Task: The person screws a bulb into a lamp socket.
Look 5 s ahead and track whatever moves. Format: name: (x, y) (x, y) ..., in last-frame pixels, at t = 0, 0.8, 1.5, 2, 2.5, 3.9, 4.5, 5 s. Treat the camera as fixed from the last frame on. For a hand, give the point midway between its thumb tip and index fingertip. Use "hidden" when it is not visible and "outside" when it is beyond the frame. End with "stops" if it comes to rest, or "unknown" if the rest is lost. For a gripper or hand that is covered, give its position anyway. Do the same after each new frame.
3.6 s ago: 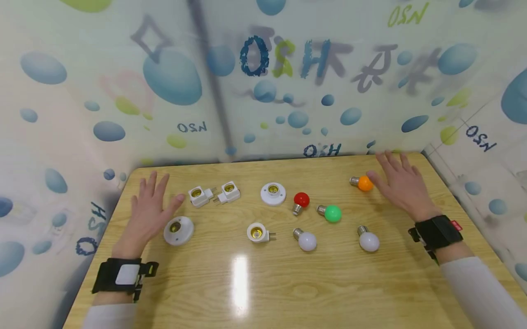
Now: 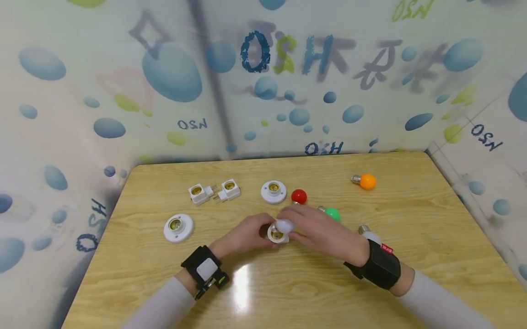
white plug-in lamp socket: (278, 235) (288, 239) stops
white bulb: (284, 226) (291, 232) stops
left hand: (274, 238) (287, 239) (285, 240) (283, 243) (285, 240) (291, 236) (285, 241) (284, 242)
right hand: (279, 229) (287, 234) (282, 238) (282, 236) (283, 238) (285, 236) (283, 239) (281, 238)

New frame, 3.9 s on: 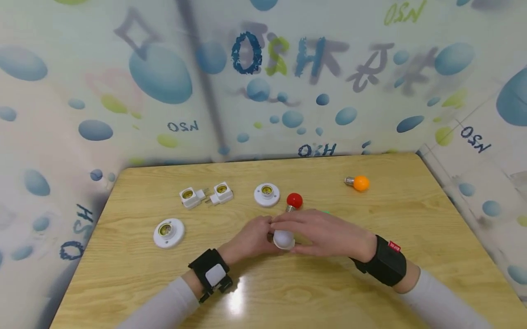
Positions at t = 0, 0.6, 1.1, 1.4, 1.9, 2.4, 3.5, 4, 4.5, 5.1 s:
left hand: (285, 239) (278, 245) (277, 245) (276, 248) (280, 245) (278, 245) (280, 244) (279, 244) stops

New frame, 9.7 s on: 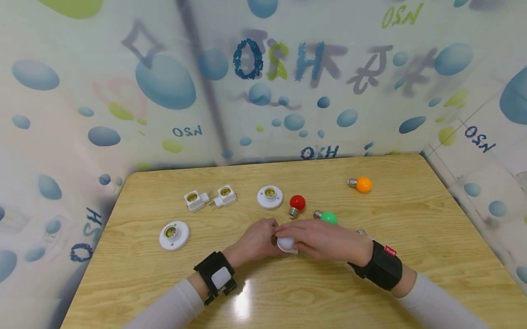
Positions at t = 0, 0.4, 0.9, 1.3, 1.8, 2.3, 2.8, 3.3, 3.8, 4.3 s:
white plug-in lamp socket: (288, 250) (288, 251) (288, 249) (288, 241) (283, 240) (282, 239) (284, 243) (282, 239) (281, 234) (287, 229)
white bulb: (286, 242) (286, 241) (288, 237) (291, 229) (287, 232) (289, 234) (288, 239) (288, 234) (286, 228) (293, 220)
left hand: (281, 247) (282, 248) (281, 250) (285, 245) (282, 244) (283, 243) (281, 243) (283, 241) (284, 235) (278, 231)
right hand: (281, 244) (281, 247) (281, 241) (285, 231) (283, 236) (282, 238) (281, 243) (280, 237) (279, 231) (286, 223)

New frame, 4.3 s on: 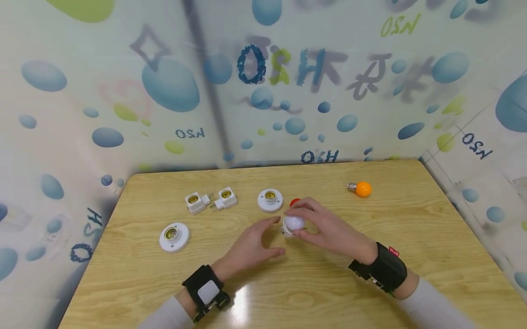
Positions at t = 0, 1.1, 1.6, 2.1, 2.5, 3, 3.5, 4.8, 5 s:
white plug-in lamp socket: (287, 230) (304, 183) stops
white bulb: (294, 222) (307, 172) stops
round white lamp socket: (270, 200) (270, 200) (270, 200) (270, 200) (270, 200) (270, 200) (272, 199) (271, 203) (273, 214)
left hand: (278, 233) (255, 230) (255, 231) (255, 230) (257, 218) (264, 196) (270, 195) (268, 204) (269, 215)
right hand: (286, 225) (300, 172) (301, 172) (301, 173) (314, 173) (331, 184) (336, 194) (333, 200) (330, 200)

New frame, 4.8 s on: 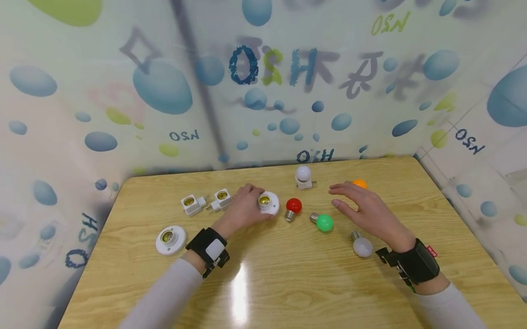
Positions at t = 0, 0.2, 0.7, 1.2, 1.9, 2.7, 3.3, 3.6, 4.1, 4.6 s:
round white lamp socket: (267, 203) (268, 215) (273, 240) (272, 245) stops
red bulb: (293, 207) (293, 207) (293, 207) (293, 207) (292, 208) (296, 206) (301, 216) (293, 224) (280, 234) (275, 237)
left hand: (264, 205) (265, 216) (270, 241) (270, 247) (263, 243) (265, 245) (268, 246) stops
right hand: (328, 198) (325, 199) (322, 201) (312, 202) (284, 207) (290, 208) (295, 221) (286, 230) (274, 239) (269, 242)

